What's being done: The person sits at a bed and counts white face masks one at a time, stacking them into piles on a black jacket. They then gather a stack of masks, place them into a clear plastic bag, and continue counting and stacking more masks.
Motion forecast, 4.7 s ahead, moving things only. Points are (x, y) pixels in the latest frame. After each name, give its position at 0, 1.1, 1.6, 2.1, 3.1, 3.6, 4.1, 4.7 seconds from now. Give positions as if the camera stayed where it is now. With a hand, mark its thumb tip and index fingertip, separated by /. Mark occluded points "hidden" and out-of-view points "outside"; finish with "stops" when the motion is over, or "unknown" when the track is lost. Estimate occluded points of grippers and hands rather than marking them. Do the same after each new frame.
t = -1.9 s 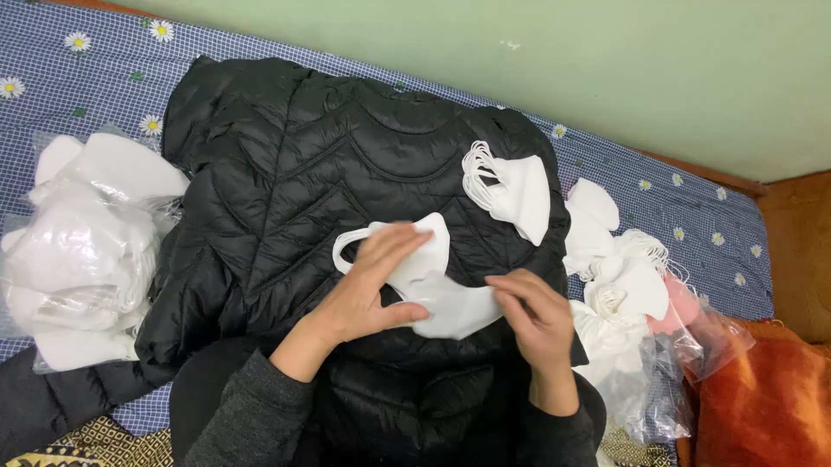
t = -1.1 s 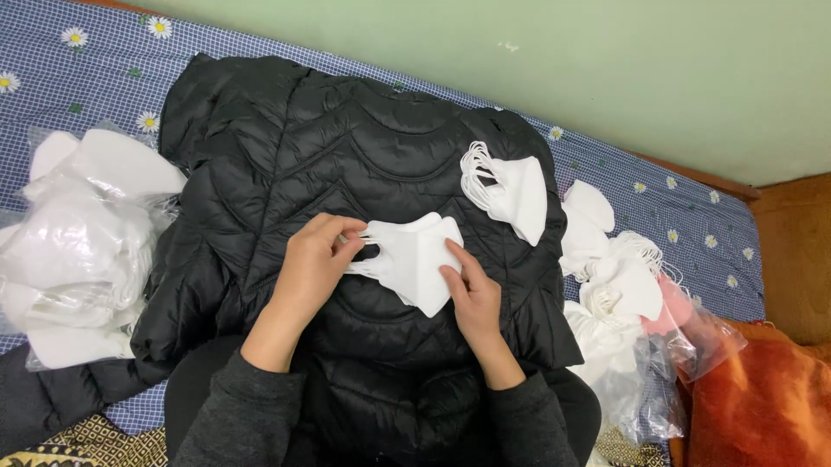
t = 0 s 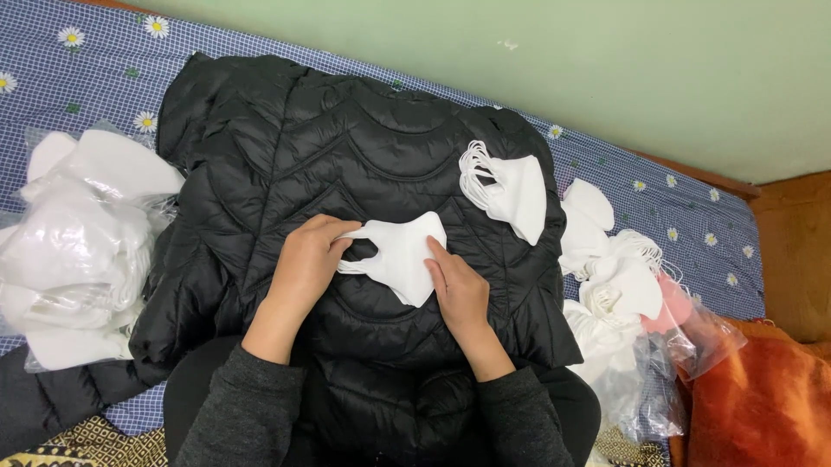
white face mask: (515, 195) (515, 195) (515, 196) (479, 251) (421, 341) (423, 313) (412, 258) (402, 258)
left hand: (347, 240)/(360, 224) (363, 239)/(357, 209) (364, 245)/(359, 213) (423, 283)/(407, 218) (415, 328)/(433, 294) (419, 305)/(410, 299) (356, 243)/(357, 223) (349, 242)/(359, 229)
right hand: (430, 263)/(430, 240) (519, 239)/(536, 213) (523, 239)/(534, 219) (502, 271)/(499, 267) (439, 317)/(443, 287) (453, 318)/(460, 286) (450, 265)/(461, 238) (435, 269)/(440, 245)

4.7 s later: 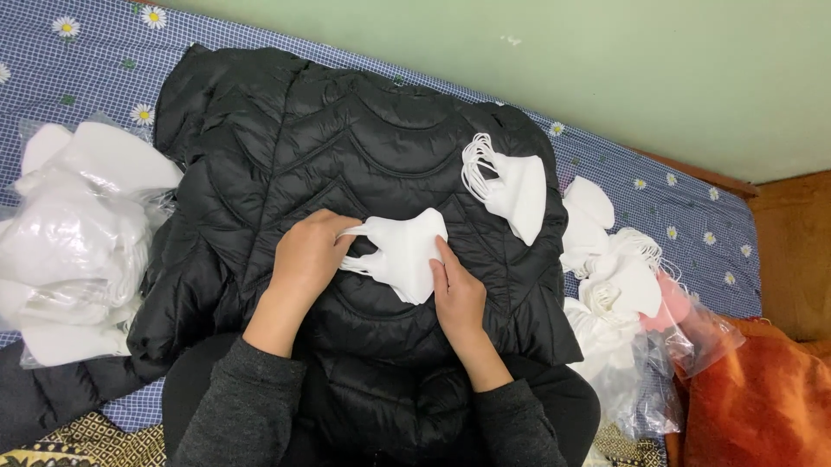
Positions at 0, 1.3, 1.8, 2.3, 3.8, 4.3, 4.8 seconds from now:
white face mask: (517, 193) (517, 193) (515, 195) (444, 303) (401, 261) stops
left hand: (351, 238)/(361, 225) (368, 238)/(358, 201) (375, 234)/(368, 201) (450, 344)/(445, 276) (344, 243)/(354, 228) (349, 244)/(351, 222) (361, 240)/(344, 204)
right hand: (437, 266)/(442, 242) (516, 241)/(536, 215) (551, 232)/(550, 227) (480, 287)/(472, 283) (443, 270)/(434, 245) (456, 261)/(453, 238) (509, 237)/(529, 212)

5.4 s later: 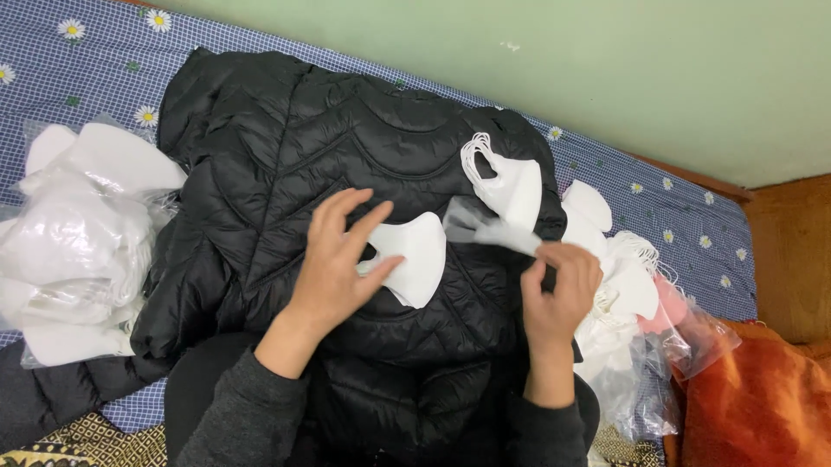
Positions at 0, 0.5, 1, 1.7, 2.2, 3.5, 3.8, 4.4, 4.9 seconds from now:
white face mask: (496, 232) (436, 291) (417, 266) (406, 261) (406, 254) (406, 254) (406, 254) (406, 254) hidden
white face mask: (514, 192) (514, 192) (514, 192) (514, 192) (514, 192) (514, 198) (489, 271) (430, 280) (409, 261)
left hand: (399, 255)/(389, 204) (405, 284)/(413, 278) (356, 244)/(358, 230) (348, 246)/(351, 227) (351, 249)/(352, 223) (366, 242)/(352, 203) (416, 280)/(401, 206) (393, 278)/(398, 261) (360, 238)/(362, 228)
right hand: (540, 254)/(537, 255) (463, 281)/(478, 241) (450, 261)/(449, 241) (436, 259)/(430, 239) (446, 257)/(445, 237) (541, 236)/(537, 232) (527, 269)/(523, 265) (467, 278)/(477, 244) (437, 263)/(440, 238)

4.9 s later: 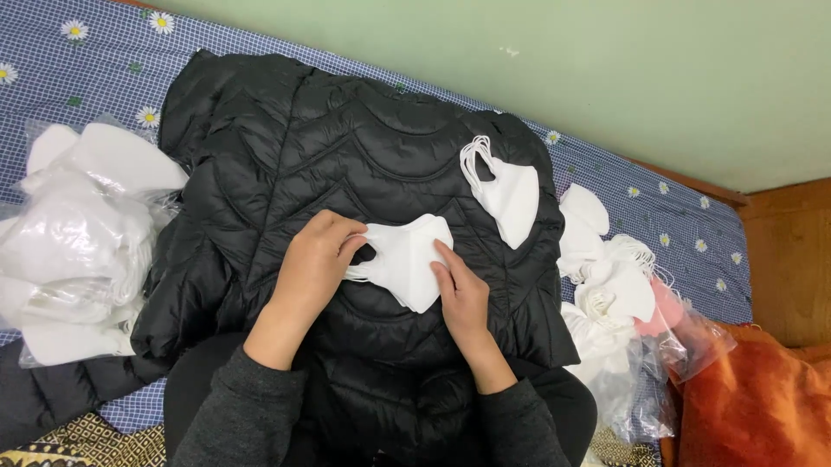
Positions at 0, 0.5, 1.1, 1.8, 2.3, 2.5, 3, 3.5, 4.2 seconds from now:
white face mask: (510, 200) (510, 200) (510, 200) (510, 200) (510, 200) (507, 202) (509, 202) (511, 252) (423, 271)
left hand: (363, 239)/(365, 229) (349, 249)/(358, 230) (347, 249)/(356, 230) (362, 235)/(350, 205) (362, 241)/(356, 210) (363, 244)/(356, 211) (363, 244)/(356, 213) (407, 259)/(393, 200) (374, 259)/(376, 239)
right hand: (438, 265)/(441, 239) (429, 266)/(435, 241) (432, 267)/(429, 242) (502, 236)/(528, 208) (494, 251)/(519, 217) (495, 251)/(519, 219) (527, 242)/(524, 232) (556, 259)/(551, 254) (462, 272)/(469, 242)

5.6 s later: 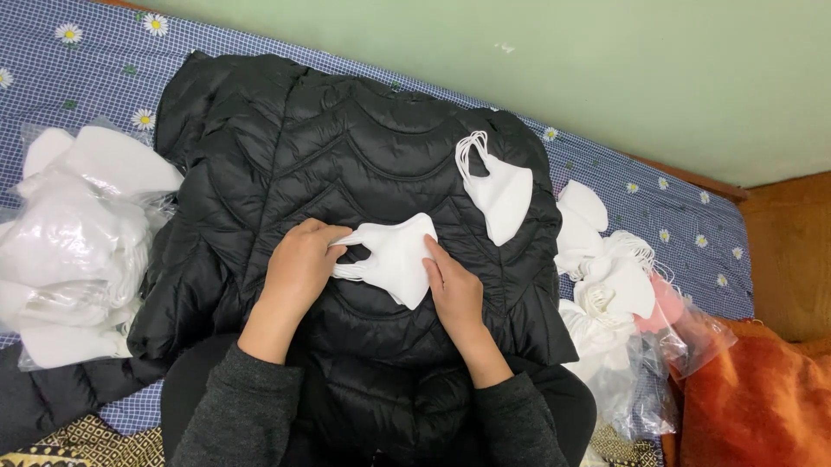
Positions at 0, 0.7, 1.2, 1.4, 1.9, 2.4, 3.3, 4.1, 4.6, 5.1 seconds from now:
white face mask: (503, 198) (503, 198) (503, 199) (502, 200) (518, 232) (419, 277) (398, 261) (403, 255) stops
left hand: (342, 248)/(348, 231) (360, 245)/(352, 212) (362, 247)/(359, 216) (364, 246)/(361, 216) (416, 280)/(393, 206) (401, 275)/(408, 274) (344, 245)/(354, 228) (349, 252)/(354, 226) (360, 242)/(356, 206) (365, 246)/(361, 211)
right hand: (429, 265)/(430, 240) (490, 247)/(511, 212) (493, 245)/(506, 223) (507, 234)/(508, 227) (523, 268)/(522, 262) (454, 283)/(465, 255) (437, 271)/(431, 247) (444, 270)/(436, 249) (497, 246)/(516, 212) (521, 235)/(516, 224)

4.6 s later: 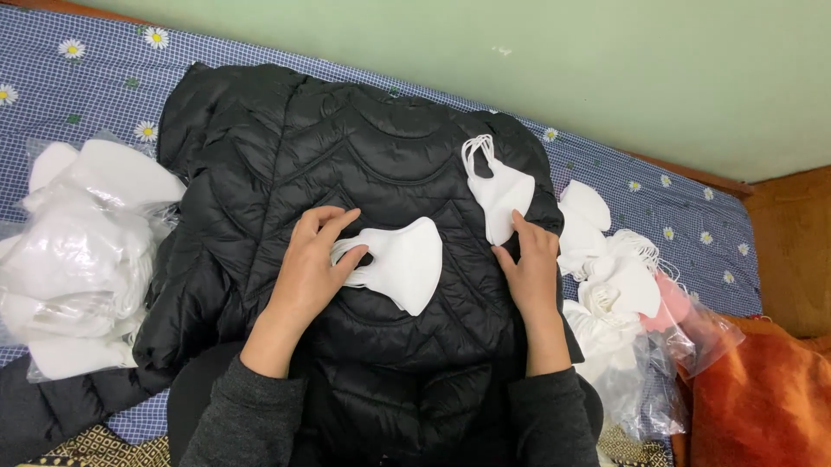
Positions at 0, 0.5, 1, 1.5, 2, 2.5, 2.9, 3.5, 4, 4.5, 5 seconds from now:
white face mask: (504, 200) (505, 202) (501, 258) (427, 292) (420, 278) (405, 268) stops
white face mask: hidden hidden (503, 199) (503, 199) (503, 199) (503, 199) (503, 199) (503, 199) (503, 199) (512, 200) (487, 271)
left hand: (361, 247)/(356, 212) (367, 251)/(362, 217) (398, 271)/(377, 204) (404, 281)/(403, 276) (363, 258)/(365, 244) (347, 252)/(351, 235) (344, 253)/(350, 232) (350, 257)/(348, 228) (364, 247)/(359, 215) (364, 247)/(361, 216) (435, 326)/(423, 242)
right hand: (498, 248)/(517, 213) (522, 237)/(517, 226) (549, 260)/(538, 256) (468, 275)/(477, 244) (457, 271)/(460, 255) (443, 268)/(439, 245) (439, 267)/(431, 246) (450, 262)/(447, 241) (489, 243)/(499, 224) (538, 240)/(537, 234) (509, 286)/(501, 286)

